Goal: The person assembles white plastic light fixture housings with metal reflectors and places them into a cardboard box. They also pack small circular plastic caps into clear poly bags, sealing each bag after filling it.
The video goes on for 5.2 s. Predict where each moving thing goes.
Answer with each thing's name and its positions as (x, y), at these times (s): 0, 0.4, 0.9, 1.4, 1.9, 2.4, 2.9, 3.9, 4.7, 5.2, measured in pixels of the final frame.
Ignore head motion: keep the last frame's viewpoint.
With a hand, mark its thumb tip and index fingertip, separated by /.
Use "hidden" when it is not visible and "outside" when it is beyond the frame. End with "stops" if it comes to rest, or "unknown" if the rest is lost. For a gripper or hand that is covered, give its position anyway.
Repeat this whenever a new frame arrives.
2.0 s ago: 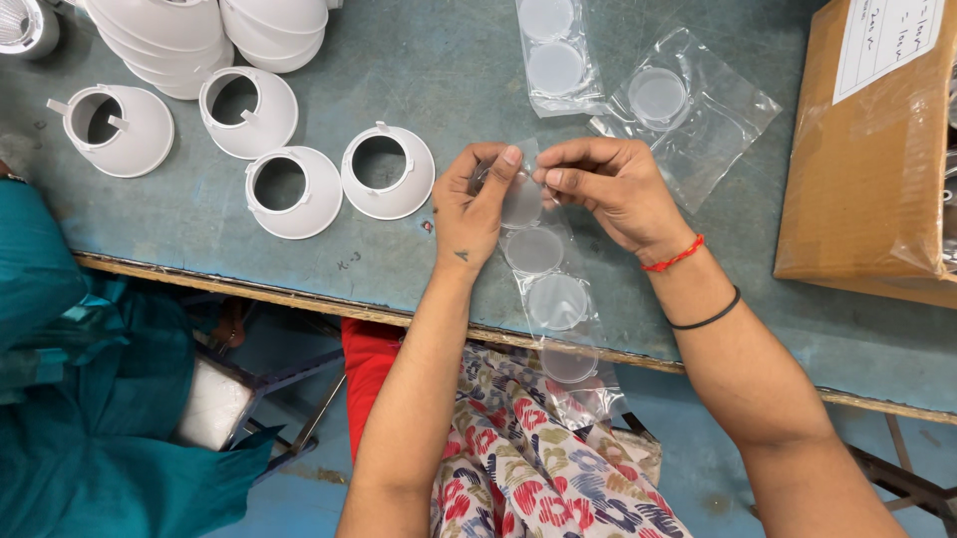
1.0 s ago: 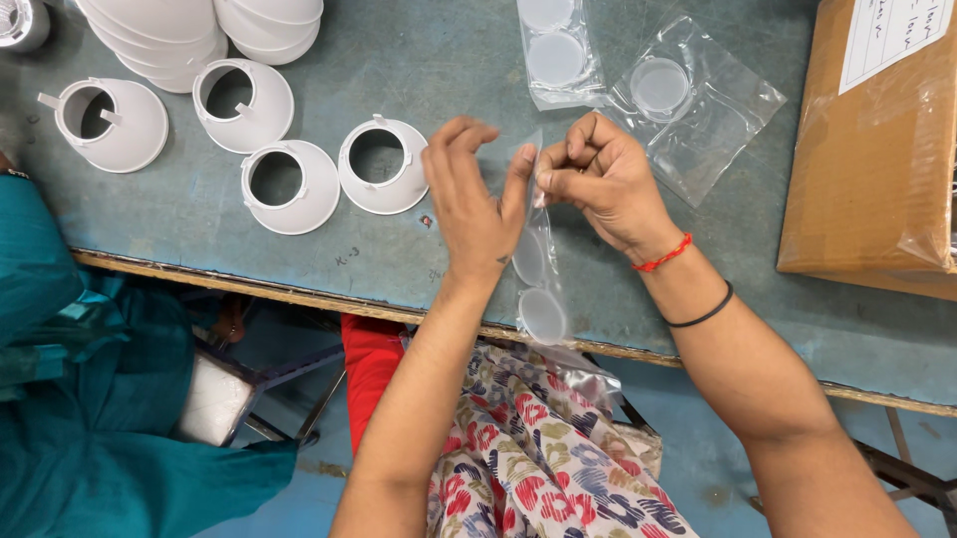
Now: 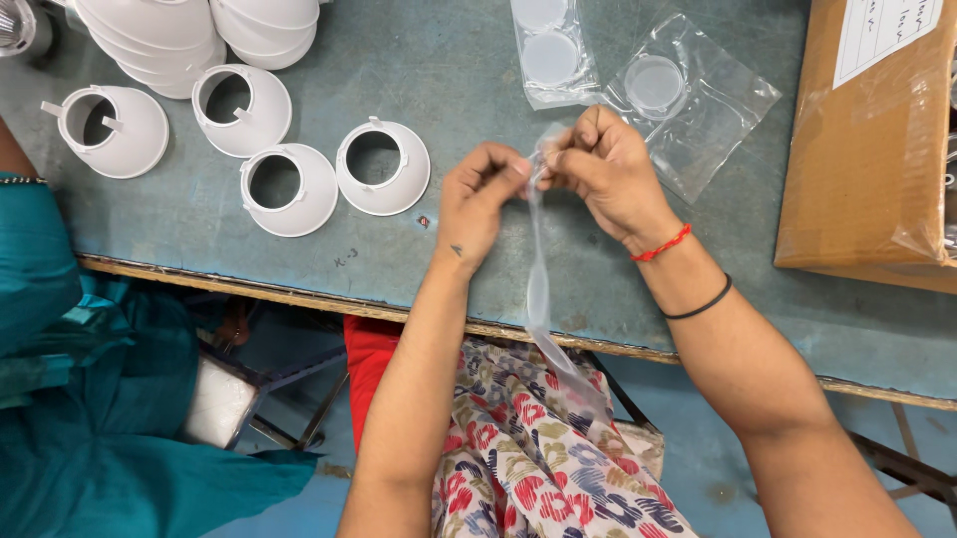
long clear plastic sleeve: (538, 281) (520, 229) (513, 232) (520, 219) (533, 158) (512, 165) (509, 157) (508, 161) (508, 132) (497, 130)
translucent round plastic cap: (502, 144) (491, 124) (493, 109) (488, 97) (466, 64) (497, 77) (494, 54) (474, 83) (469, 59) (458, 66)
translucent round plastic cap: (537, 227) (496, 185) (496, 167) (496, 147) (496, 126) (502, 129) (498, 118) (493, 132) (479, 101) (473, 118)
translucent round plastic cap: (537, 294) (508, 238) hidden hidden hidden (516, 175) (505, 170) (503, 197) (486, 147) (484, 163)
translucent round plastic cap: (555, 354) (526, 291) (524, 275) (537, 269) (557, 193) (518, 218) (511, 214) (533, 225) (519, 175) (520, 181)
left hand: (519, 163)/(522, 169) (450, 129)/(455, 138) (467, 97)/(464, 111) (469, 98)/(470, 106) (491, 110)/(456, 114) (500, 145)/(503, 181) (489, 143)/(491, 176) (486, 204)/(489, 176) (481, 186)/(478, 176) (490, 197)/(495, 187)
right hand: (559, 156)/(586, 138) (603, 106)/(620, 107) (496, 175)/(520, 136) (502, 167)/(515, 138) (563, 91)/(557, 74) (541, 132)/(516, 129) (557, 145)/(546, 154) (532, 192)/(525, 186) (570, 131)/(573, 126) (532, 198)/(499, 172)

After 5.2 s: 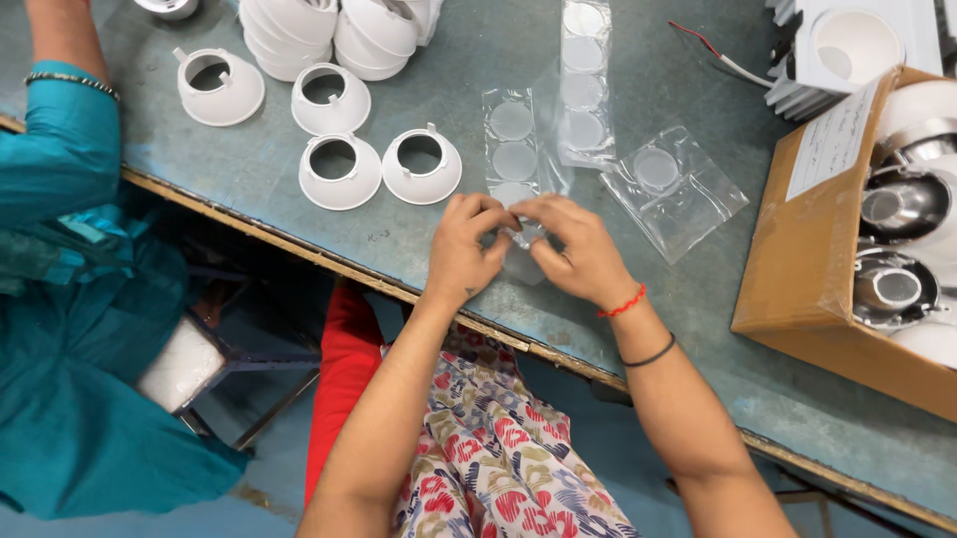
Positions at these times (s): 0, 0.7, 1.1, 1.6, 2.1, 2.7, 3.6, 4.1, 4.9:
long clear plastic sleeve: (526, 179) (538, 177) (543, 172) (550, 187) (503, 225) (480, 237) (466, 252) stops
translucent round plastic cap: (511, 121) (519, 114) (517, 113) (515, 112) (481, 163) stops
translucent round plastic cap: (514, 160) (518, 153) (515, 152) (512, 152) (490, 200) stops
translucent round plastic cap: (514, 196) (513, 194) (512, 193) (507, 191) (491, 242) stops
translucent round plastic cap: (534, 226) (535, 232) (525, 232) (512, 233) (505, 261) (507, 284) (510, 290) (510, 294) (542, 286)
left hand: (505, 234)/(512, 226) (497, 222)/(502, 219) (518, 258)/(525, 244) (480, 229)/(486, 225) (487, 313)/(489, 305) (507, 241)/(507, 212) (500, 233)/(512, 212) stops
right hand: (542, 240)/(520, 211) (579, 247)/(576, 241) (564, 238)/(559, 235) (608, 226)/(593, 228) (553, 241)/(550, 228) (513, 307)/(523, 264) (531, 311)/(497, 272) (533, 319)/(498, 272) (534, 307)/(539, 283)

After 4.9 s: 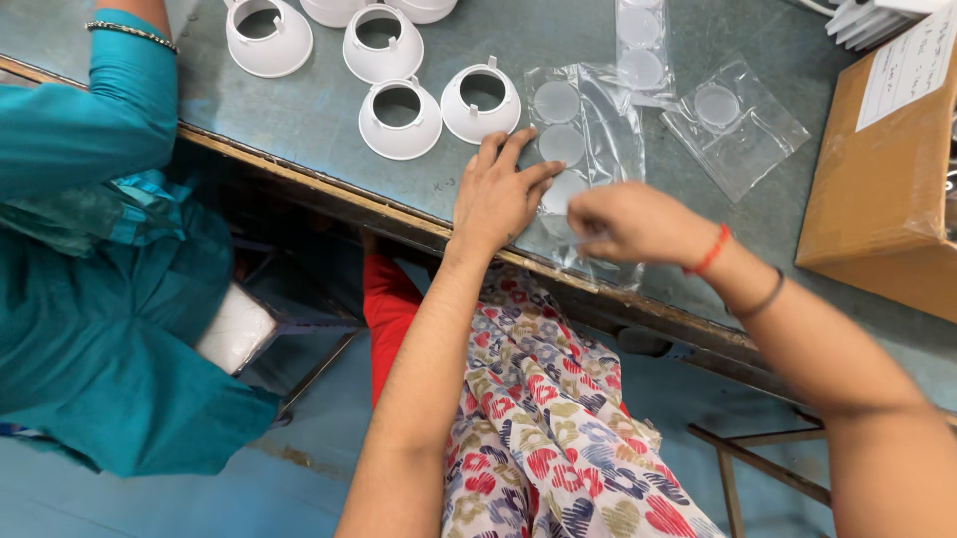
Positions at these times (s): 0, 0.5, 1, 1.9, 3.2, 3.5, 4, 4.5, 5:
translucent round plastic cap: (561, 145) (561, 145) (561, 145) (561, 145) (570, 153) (575, 159) (575, 162) (577, 156) (606, 187)
translucent round plastic cap: (562, 191) (562, 191) (562, 191) (684, 152) (719, 118) stops
translucent round plastic cap: (592, 233) (567, 194) (563, 190) (685, 153) (719, 117) stops
left hand: (547, 187)/(561, 167) (535, 176)/(541, 153) (530, 176)/(540, 156) (530, 184)/(549, 163) (542, 137)/(556, 101) (543, 136)/(558, 110) stops
right hand: (583, 255)/(588, 230) (571, 206)/(562, 175) (577, 219)/(554, 169) (704, 133)/(706, 116) (579, 188)/(559, 140) (581, 197)/(567, 146) (584, 197)/(561, 152) (599, 191)/(565, 153) (609, 215)/(594, 188)

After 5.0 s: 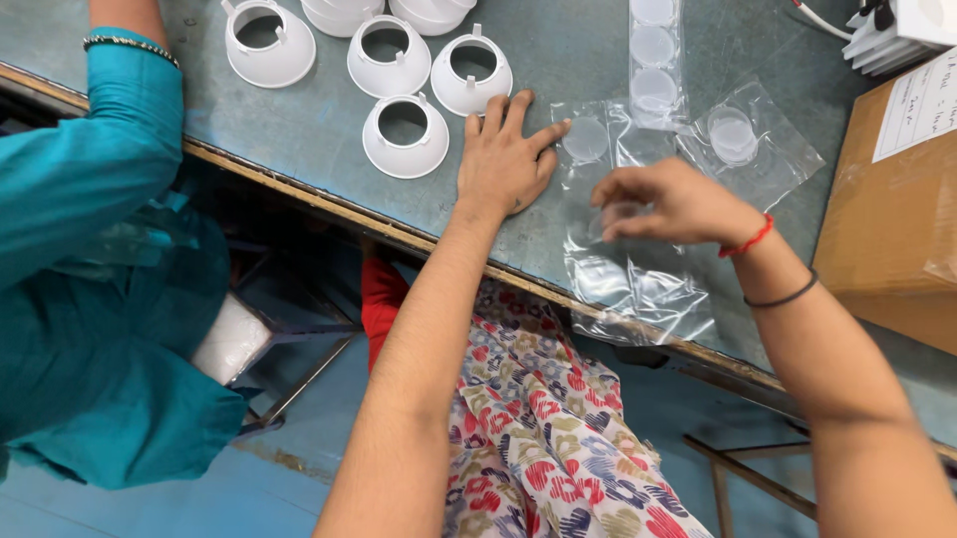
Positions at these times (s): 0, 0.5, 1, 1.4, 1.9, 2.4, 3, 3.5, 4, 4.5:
long clear plastic sleeve: (628, 232) (628, 232) (628, 232) (628, 232) (628, 232) (628, 232) (628, 232) (605, 252) (587, 320) (662, 301)
translucent round plastic cap: (585, 140) (582, 130) (579, 134) (580, 135) (581, 135) (578, 135) (586, 139) (580, 155) (601, 202) (600, 183)
translucent round plastic cap: (619, 218) (581, 133) (577, 137) (579, 136) (578, 137) (576, 137) (581, 139) (575, 154) (592, 198) (583, 182)
left hand: (548, 153)/(565, 122) (547, 149)/(554, 99) (543, 146)/(555, 103) (545, 146)/(558, 102) (544, 146)/(556, 104) (540, 147)/(552, 109) (539, 144)/(556, 100) (541, 139)/(550, 101) (564, 167)/(557, 176) (523, 146)/(519, 159)
right hand: (615, 234)/(600, 206) (583, 167)/(557, 108) (583, 170)/(564, 112) (579, 167)/(574, 116) (578, 172)/(562, 110) (585, 167)/(567, 112) (572, 168)/(564, 110) (573, 184)/(573, 128) (560, 215)/(578, 166) (547, 201)/(546, 175)

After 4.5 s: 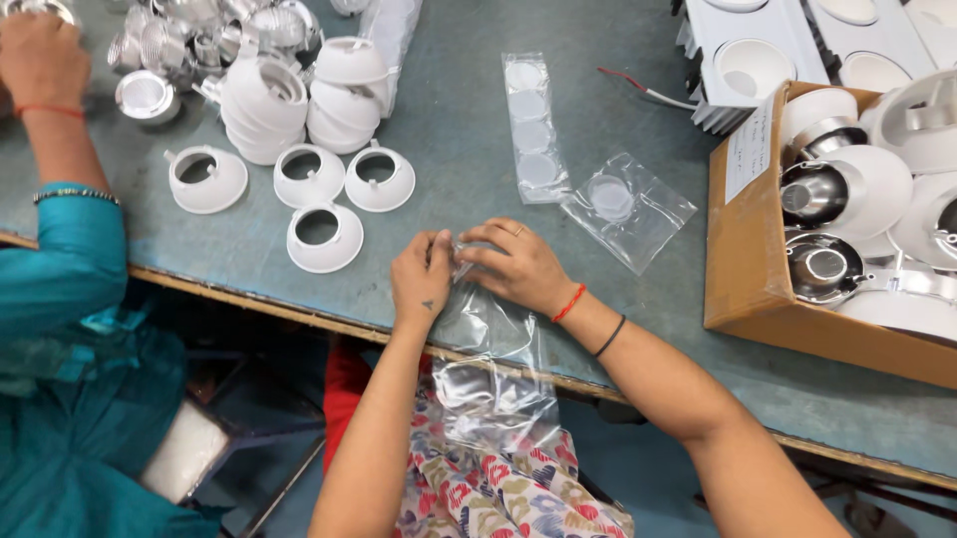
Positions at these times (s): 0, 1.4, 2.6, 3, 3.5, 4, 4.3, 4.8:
long clear plastic sleeve: (493, 351) (475, 291) (478, 265) (480, 258) (491, 286) (484, 294) (485, 288) (491, 285)
left hand: (446, 231)/(448, 242) (414, 213)/(408, 193) (442, 251)/(448, 241) (451, 250)/(456, 244) (440, 251)/(447, 242) (430, 248)/(438, 247) (432, 247)/(434, 224) (440, 244)/(435, 224)
right hand: (472, 276)/(464, 254) (499, 277)/(485, 242) (505, 250)/(499, 241) (516, 237)/(509, 231) (541, 221)/(534, 217) (547, 235)/(528, 233) (546, 221)/(534, 213) (553, 219)/(542, 213)

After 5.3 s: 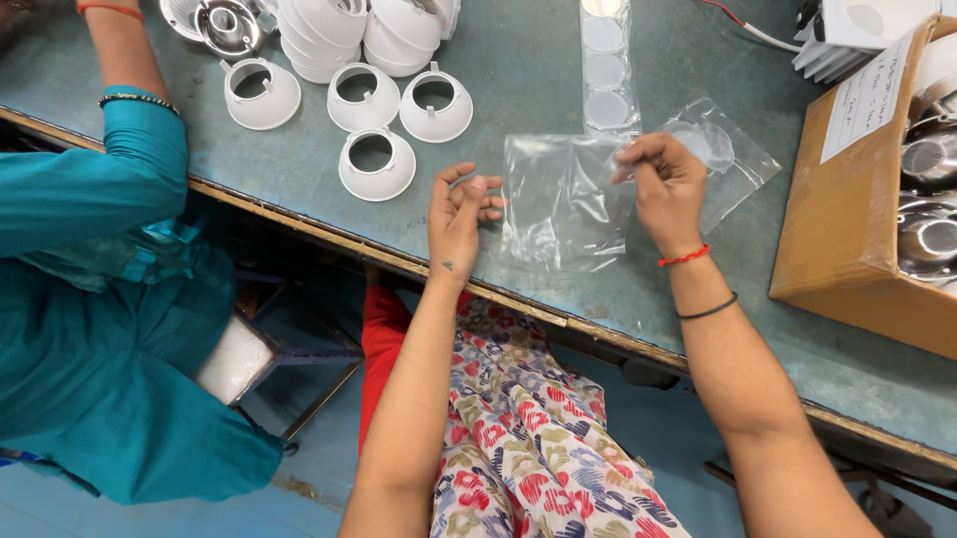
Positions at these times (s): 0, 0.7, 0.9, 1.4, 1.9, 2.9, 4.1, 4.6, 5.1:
long clear plastic sleeve: (565, 202) (575, 179) (574, 182) (559, 206) (556, 222) (566, 216) (556, 218) stops
left hand: (478, 176)/(475, 159) (525, 205)/(503, 209) (530, 214)/(510, 220) (504, 220)/(492, 231) (483, 218)/(482, 231) (524, 245)/(512, 250) (518, 237)/(513, 244) (527, 261)/(525, 266) (489, 192)/(466, 174)
right hand: (639, 155)/(625, 153) (642, 138)/(642, 136) (640, 140)/(635, 142) (618, 164)/(603, 161) (605, 161)/(605, 156) (609, 177)/(614, 175) (571, 205)/(571, 187) (615, 198)/(601, 193) (601, 225)/(601, 206)

